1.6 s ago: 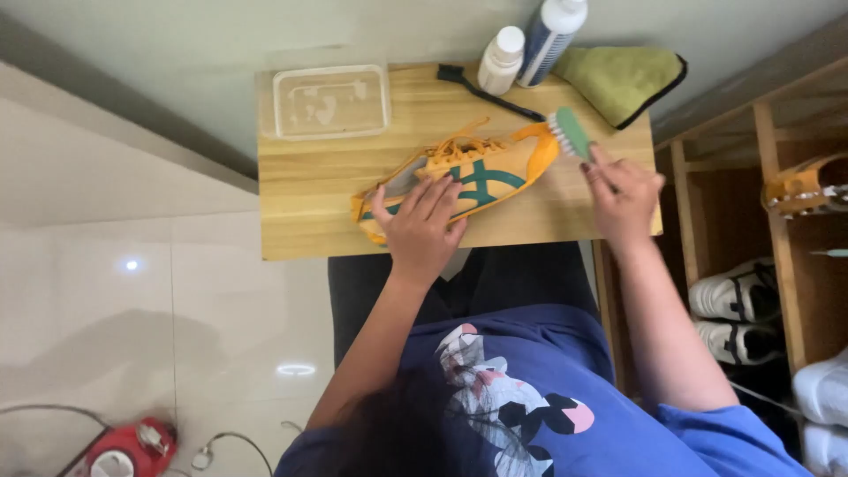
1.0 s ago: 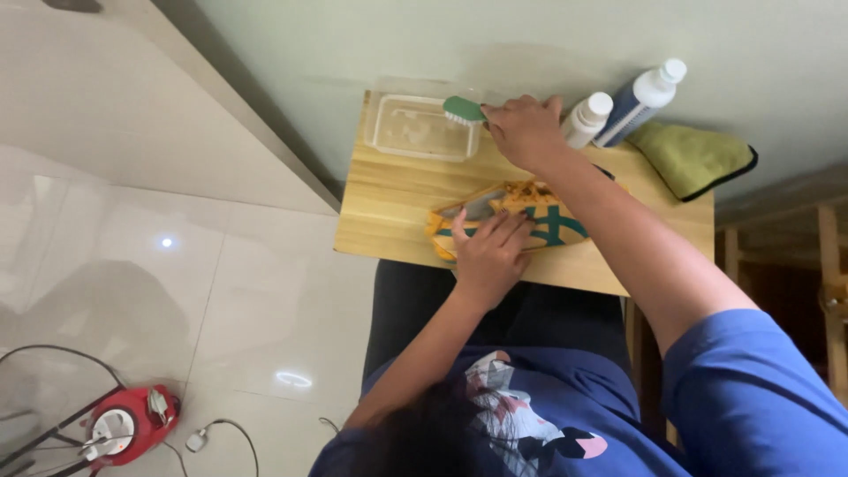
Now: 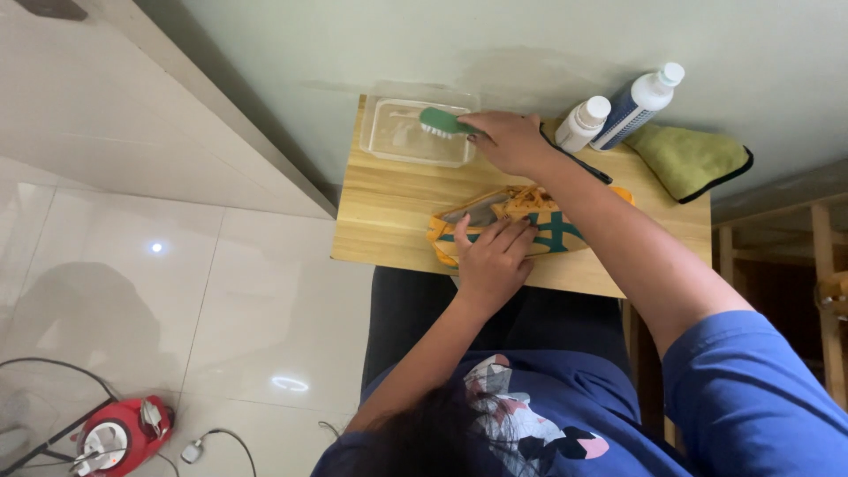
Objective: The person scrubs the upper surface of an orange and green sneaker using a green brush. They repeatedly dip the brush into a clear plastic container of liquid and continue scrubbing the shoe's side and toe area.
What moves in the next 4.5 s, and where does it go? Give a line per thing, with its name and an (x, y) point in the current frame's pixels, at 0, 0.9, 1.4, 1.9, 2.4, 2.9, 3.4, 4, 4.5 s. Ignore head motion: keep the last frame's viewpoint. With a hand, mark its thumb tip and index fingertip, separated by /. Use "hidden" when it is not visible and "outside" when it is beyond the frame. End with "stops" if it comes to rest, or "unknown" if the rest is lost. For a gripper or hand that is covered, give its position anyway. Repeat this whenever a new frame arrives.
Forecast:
orange sneaker with green stripes: (530, 223) (532, 222) (532, 225) (540, 224) (551, 228) stops
green scrub brush: (454, 126) (458, 132) (473, 112) (656, 234) (611, 250) (630, 239) (640, 234) (625, 236) (631, 238)
left hand: (534, 249)/(534, 226) (534, 250)/(540, 227) (526, 246)/(539, 230) (541, 246)/(547, 227) (555, 248)/(550, 232) (553, 253)/(553, 237) (550, 256)/(558, 237) (549, 253)/(555, 236) (560, 258)/(559, 235)
right hand: (478, 132)/(460, 118) (491, 145)/(465, 111) (496, 136)/(477, 102) (654, 261)/(659, 231) (621, 272)/(619, 255) (639, 264)/(634, 246) (652, 259)/(646, 243) (634, 259)/(630, 245) (635, 263)/(633, 247)

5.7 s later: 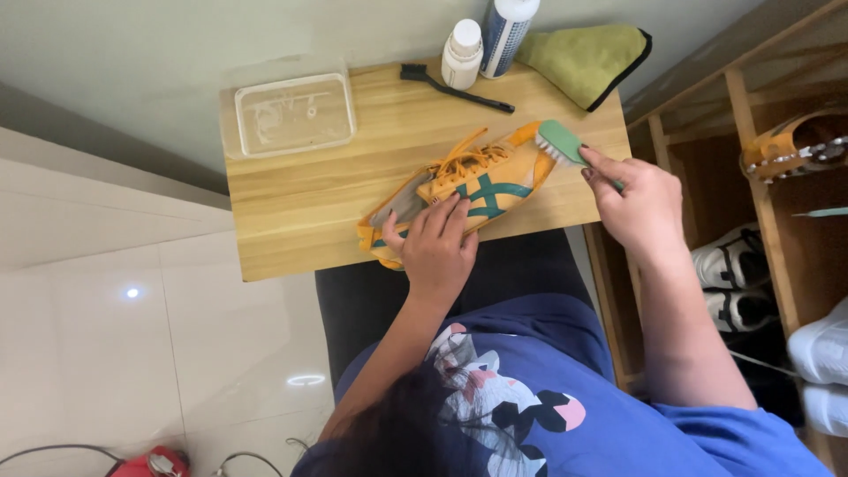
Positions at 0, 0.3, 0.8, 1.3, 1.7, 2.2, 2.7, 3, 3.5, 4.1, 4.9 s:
orange sneaker with green stripes: (465, 189) (467, 194) (462, 194) (465, 190) (464, 189) (459, 184) (459, 180) (460, 180) (460, 178) (459, 176) (456, 169)
green scrub brush: (576, 154) (567, 158) (566, 155) (543, 169) (536, 169) (537, 163) (516, 171) (517, 171) (500, 183) (493, 185) (491, 175)
left hand: (469, 220)/(468, 199) (470, 223)/(470, 206) (472, 221)/(466, 205) (473, 222)/(463, 193) (460, 225)/(442, 186) (468, 211)/(430, 185) stops
right hand: (588, 174)/(584, 152) (583, 177)/(577, 163) (585, 174)/(574, 156) (564, 193)/(554, 179) (555, 192)/(543, 178) (555, 185)/(543, 171) (530, 193)/(521, 177) (528, 193)/(521, 176) (518, 204)/(506, 192) (516, 207)/(503, 197) (510, 199)/(499, 187)

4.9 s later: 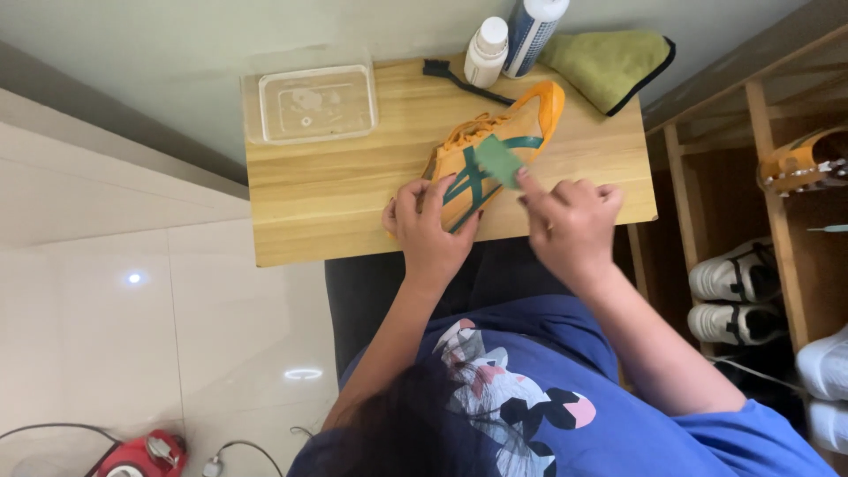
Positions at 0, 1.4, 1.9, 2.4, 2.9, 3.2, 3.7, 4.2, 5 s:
green scrub brush: (513, 174) (546, 141) (507, 169) (516, 179) (528, 171) (512, 179) (533, 162) (511, 190) (524, 188)
left hand: (480, 212)/(451, 179) (478, 206)/(472, 189) (477, 204)/(474, 193) (475, 202)/(469, 187) (475, 205)/(468, 187) (473, 208)/(468, 187) (473, 208)/(465, 191) (471, 210)/(464, 196) (470, 211)/(466, 200)
right hand: (529, 198)/(520, 185) (563, 171)/(552, 156) (528, 194)/(512, 184) (532, 205)/(517, 190) (544, 188)/(539, 176) (530, 198)/(526, 191) (546, 178)/(543, 166) (529, 209)/(526, 202) (540, 202)/(533, 198)

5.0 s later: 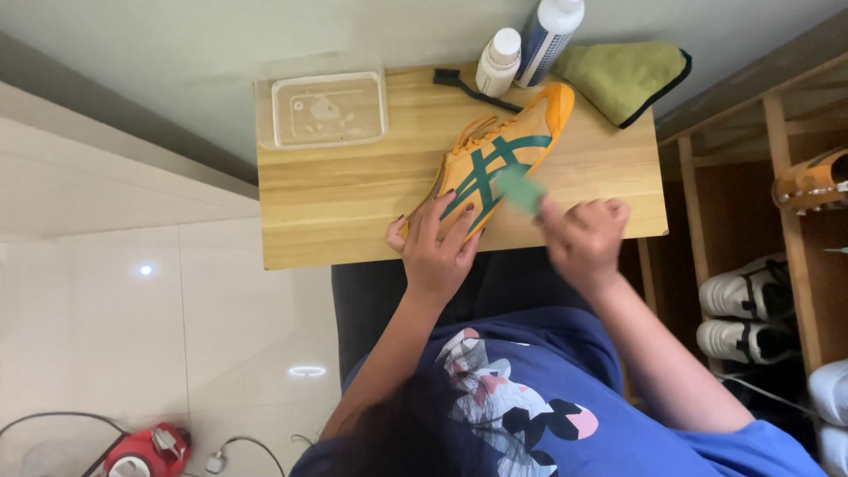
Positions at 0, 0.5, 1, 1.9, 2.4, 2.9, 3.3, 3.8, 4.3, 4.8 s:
green scrub brush: (533, 200) (573, 171) (568, 174) (535, 196) (546, 186) (537, 183) (529, 196) (565, 160) (552, 173) (524, 201)
right hand: (548, 215)/(542, 211) (579, 188)/(579, 170) (576, 191)/(575, 177) (548, 214)/(545, 197) (564, 203)/(555, 190) (555, 200)/(543, 189) (550, 209)/(541, 205) (575, 182)/(577, 188) (564, 191)/(558, 189) (538, 215)/(530, 204)

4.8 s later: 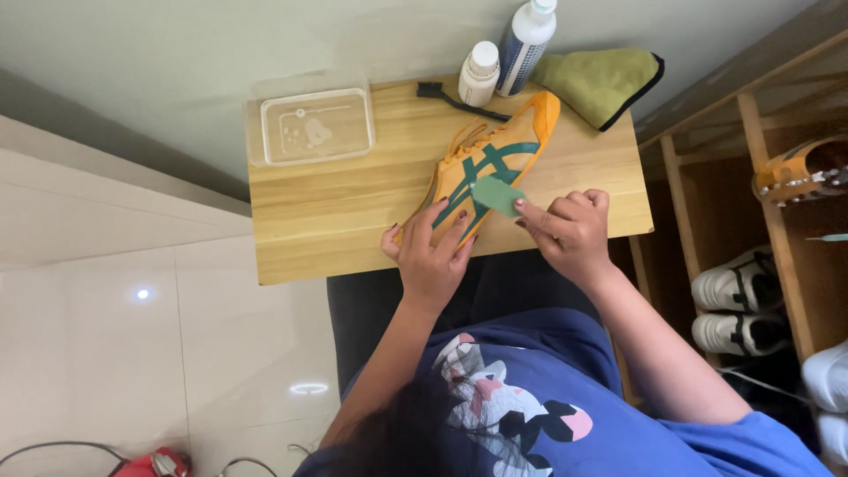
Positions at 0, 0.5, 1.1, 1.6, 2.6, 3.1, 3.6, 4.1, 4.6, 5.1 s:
orange sneaker with green stripes: (477, 175) (478, 175) (477, 175) (476, 174) (479, 175) (476, 175) (474, 189) (471, 196) (469, 190) (474, 186)
green scrub brush: (511, 204) (528, 185) (526, 194) (540, 177) (533, 184) (554, 164) (434, 113) (358, 105) (339, 137) (322, 125)
left hand: (470, 227)/(468, 220) (473, 230)/(467, 218) (473, 229)/(468, 219) (473, 228)/(466, 219) (474, 231)/(467, 220) (470, 231)/(467, 219) (472, 233)/(468, 225) (465, 237)/(461, 238) stops
right hand: (526, 218)/(518, 207) (539, 203)/(535, 200) (539, 213)/(533, 204) (547, 199)/(545, 181) (551, 201)/(543, 201) (559, 188)/(559, 172) (454, 137)/(442, 113) (361, 106)/(372, 108) (344, 138)/(366, 142) (324, 125)/(347, 129)

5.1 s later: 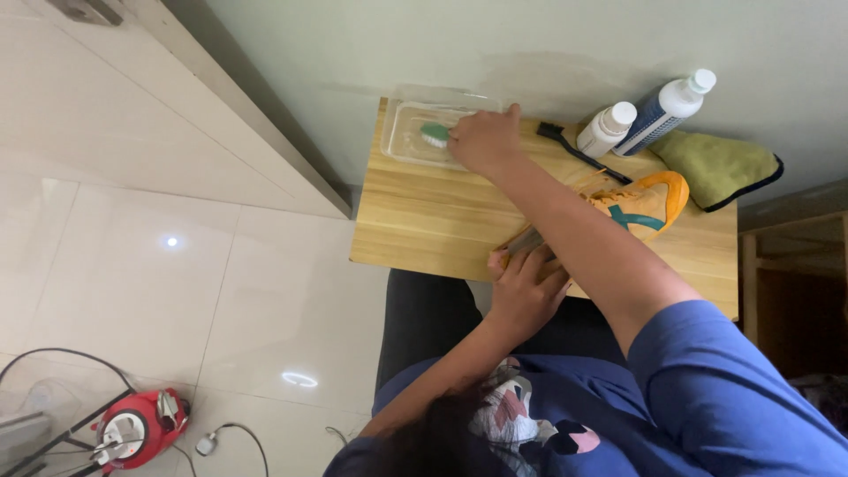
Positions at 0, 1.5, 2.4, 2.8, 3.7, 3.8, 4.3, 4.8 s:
orange sneaker with green stripes: (595, 228) (587, 226) (587, 227) (587, 228) (595, 227) (603, 224) (615, 226) (619, 222)
green scrub brush: (445, 136) (478, 133) (480, 136) (480, 132) (589, 186) (636, 222) (626, 254) (612, 259)
left hand: (566, 272)/(565, 268) (565, 271)/(565, 268) (567, 274)/(570, 267) (566, 270)/(569, 266) (577, 275)/(580, 265) (580, 273)/(586, 264) (579, 274)/(594, 265) (586, 274)/(592, 278)
right hand: (449, 137)/(464, 146) (510, 140)/(494, 113) (506, 141)/(492, 109) (502, 138)/(490, 103) (615, 223)/(608, 178) (656, 262)/(651, 225) (639, 276)/(639, 257) (624, 279)/(621, 270)

